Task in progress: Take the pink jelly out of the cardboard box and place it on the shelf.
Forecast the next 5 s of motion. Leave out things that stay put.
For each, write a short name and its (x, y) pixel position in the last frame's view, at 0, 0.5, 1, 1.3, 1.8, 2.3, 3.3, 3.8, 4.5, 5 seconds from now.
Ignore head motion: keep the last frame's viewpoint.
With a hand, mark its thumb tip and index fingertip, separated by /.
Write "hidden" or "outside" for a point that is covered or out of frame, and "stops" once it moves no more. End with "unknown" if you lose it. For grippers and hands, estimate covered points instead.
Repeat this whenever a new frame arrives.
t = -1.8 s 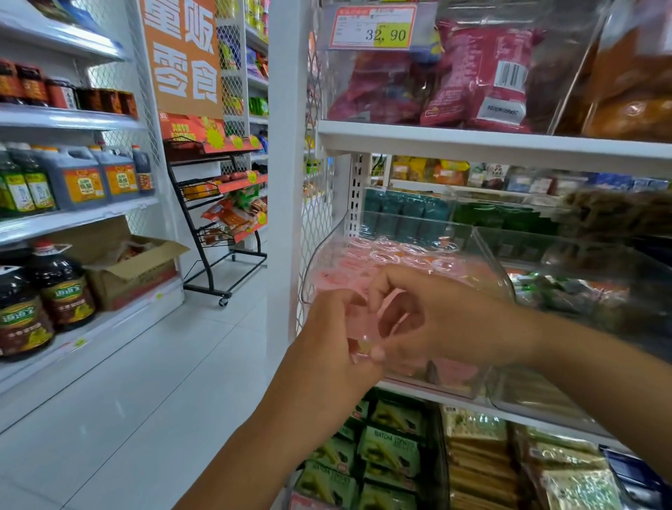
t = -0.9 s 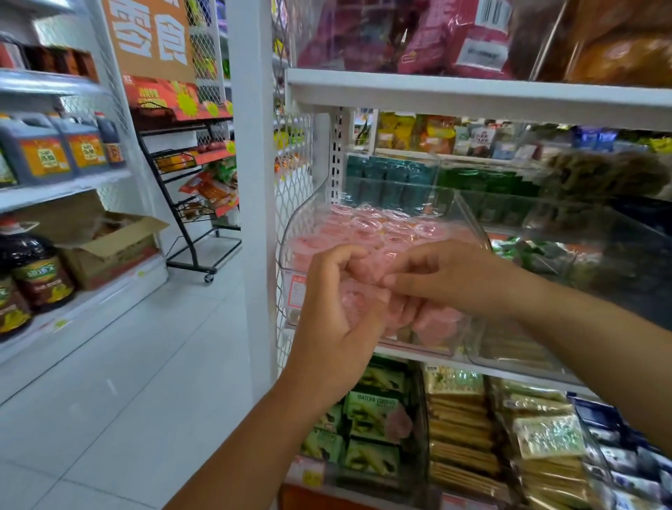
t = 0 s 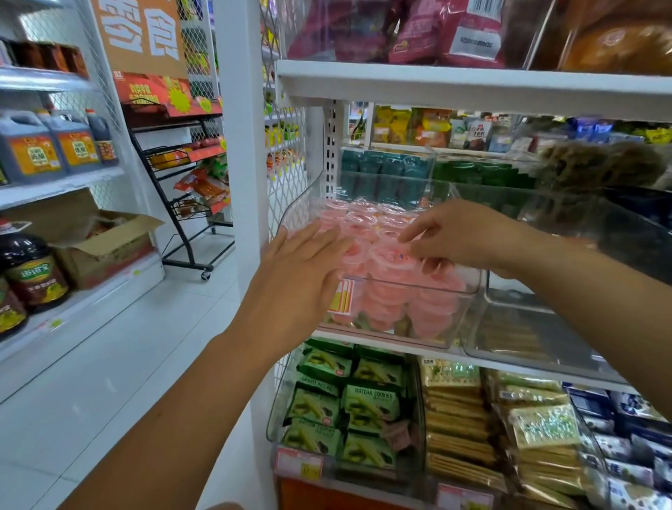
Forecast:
pink jelly cup: (397, 434) (397, 434) (397, 434) (385, 430) (368, 424) (457, 304) (455, 267) (455, 267) hidden hidden
left hand: (337, 269)/(352, 240) (368, 343)/(369, 301) (370, 394)/(377, 368) (348, 440)/(356, 414) (370, 414)/(380, 420) (434, 324)/(417, 271) (363, 289)/(396, 261) (409, 457)/(421, 433) outside outside
right hand: (407, 248)/(400, 243) (429, 301)/(417, 277) (408, 419)/(394, 408) (397, 429)/(397, 424) (374, 438)/(364, 431) (468, 292)/(461, 259) (447, 239)/(417, 241) (501, 480)/(470, 472) outside outside

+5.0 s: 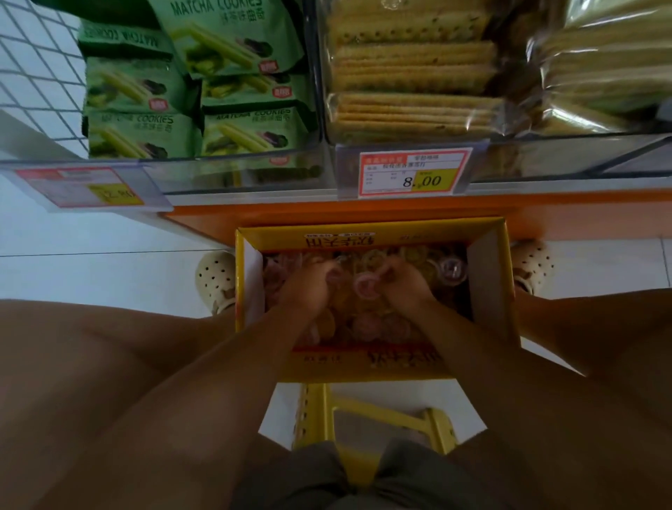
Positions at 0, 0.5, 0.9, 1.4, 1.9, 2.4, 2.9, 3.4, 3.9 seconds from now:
handful of pink jelly cups: (336, 278) (307, 313) hidden hidden hidden (324, 325) (246, 269) hidden hidden
handful of pink jelly cups: (368, 284) (396, 318) (365, 325) (369, 324) (387, 326) (383, 330) (423, 265) hidden hidden
left hand: (331, 281)/(343, 273) (314, 296)/(316, 296) (320, 328)/(304, 322) (324, 333)/(305, 316) (327, 326)/(322, 319) (327, 310)/(344, 306) (276, 226)/(302, 221) unknown
right hand: (377, 287)/(379, 282) (376, 300)/(391, 322) (360, 320)/(364, 310) (367, 319)/(372, 314) (380, 309)/(370, 307) (366, 316)/(360, 308) (408, 240)/(380, 193) unknown

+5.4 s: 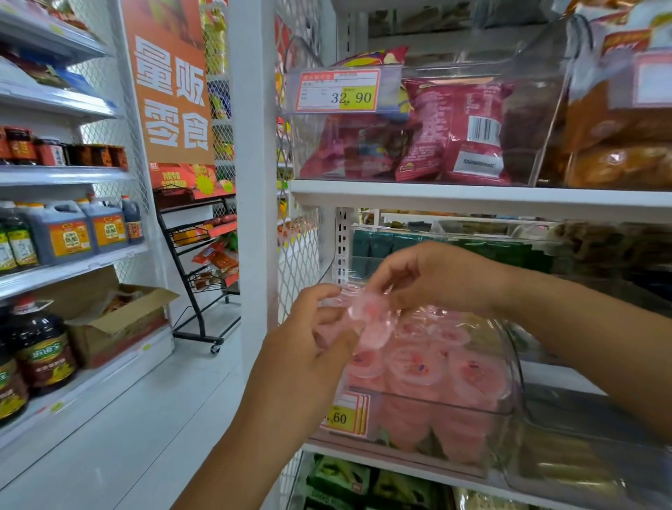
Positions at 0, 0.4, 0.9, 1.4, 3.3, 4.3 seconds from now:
handful of pink jelly cups: (359, 320) (337, 313) (416, 329) hidden hidden hidden
left hand: (361, 318)/(352, 290) (349, 314)/(366, 288) (457, 320)/(435, 242) (431, 364)/(428, 325) outside outside
right hand: (378, 306)/(367, 298) (421, 322)/(402, 316) (408, 326)/(381, 327) (448, 307)/(430, 318) outside outside

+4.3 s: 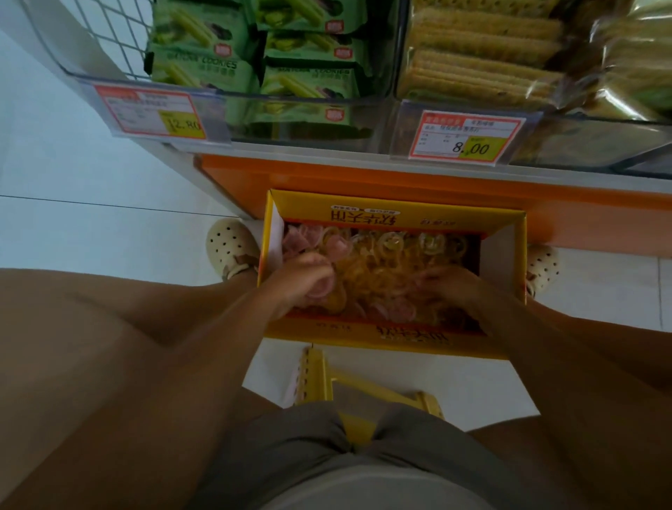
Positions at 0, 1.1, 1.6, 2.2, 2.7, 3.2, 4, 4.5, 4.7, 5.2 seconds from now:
handful of pink jelly cups: (318, 280) (308, 304) (321, 294) (286, 293) (279, 300) (279, 307) (298, 285) (354, 159) hidden hidden
handful of pink jelly cups: hidden (412, 290) (363, 285) (321, 244) (301, 260) (302, 247) (344, 246) (500, 151) hidden hidden
left hand: (334, 270)/(337, 270) (323, 275)/(331, 278) (341, 287)/(338, 279) (293, 275)/(287, 280) (286, 281)/(277, 286) (285, 291)/(277, 293) (311, 263)/(316, 265) (400, 93)/(427, 116) unknown
right hand: (417, 283)/(408, 283) (414, 279)/(406, 287) (352, 263)/(349, 267) (307, 251)/(317, 235) (288, 238)/(287, 236) (295, 234)/(303, 236) (349, 246)/(340, 229) (509, 132)/(492, 95) unknown

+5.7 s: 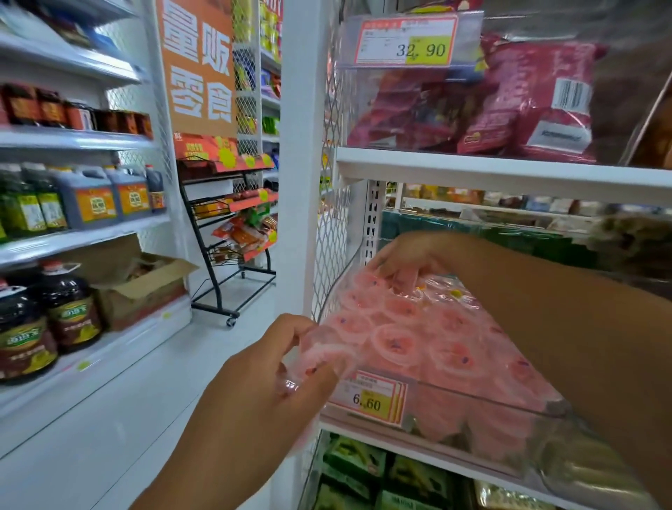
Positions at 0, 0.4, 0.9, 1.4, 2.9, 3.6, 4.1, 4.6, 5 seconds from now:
handful of pink jelly cups: (320, 363) (321, 367) (334, 356) (392, 301) hidden hidden hidden hidden hidden
handful of pink jelly cups: (383, 280) (413, 279) (407, 288) hidden hidden hidden hidden hidden hidden
left hand: (343, 344)/(329, 338) (348, 361)/(330, 341) (357, 350)/(342, 334) (413, 297)/(389, 287) (418, 293)/(422, 282) outside outside outside outside
right hand: (389, 283)/(369, 279) (405, 275)/(394, 276) (413, 287)/(400, 284) (435, 300)/(401, 275) (478, 287)/(464, 289) outside/(624, 508) outside outside outside

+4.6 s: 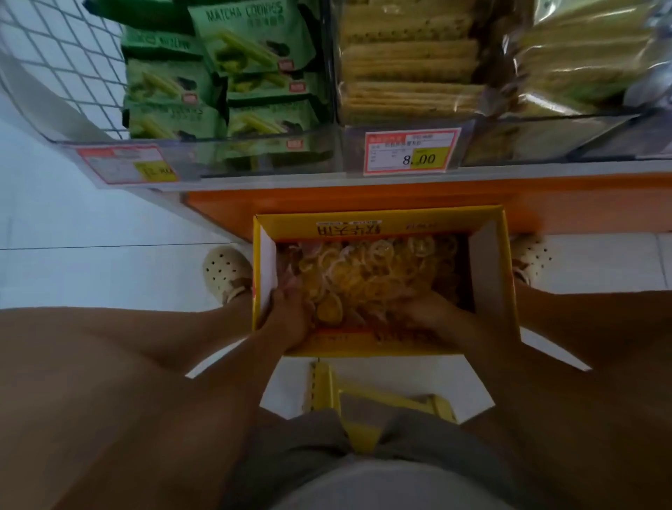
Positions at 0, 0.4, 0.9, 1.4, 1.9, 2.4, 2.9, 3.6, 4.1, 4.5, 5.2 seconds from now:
pink jelly cup: hidden hidden hidden (320, 300) (315, 310) (292, 301) (292, 313) (302, 312) (268, 324) (251, 331) (252, 331)
pink jelly cup: hidden hidden (361, 315) (378, 304) (343, 294) (315, 273) (301, 272) (305, 298) (266, 315) (247, 320) (247, 322)
left hand: (307, 318)/(306, 308) (307, 310)/(310, 287) (314, 304)/(316, 295) (319, 290)/(313, 285) (329, 283)/(335, 289) (311, 308)/(308, 292) (296, 312)/(305, 306) (310, 285)/(316, 283) (287, 325)/(279, 302) (254, 329)/(259, 310) (269, 334)/(268, 306)
right hand: (386, 307)/(381, 307) (352, 315)/(356, 319) (377, 303)/(373, 310) (394, 294)/(391, 298) (357, 285)/(355, 287) (323, 279)/(323, 279) (308, 281)/(306, 256) (311, 305)/(304, 293) (292, 271)/(280, 260) (273, 300)/(278, 256) (301, 307)/(289, 285)

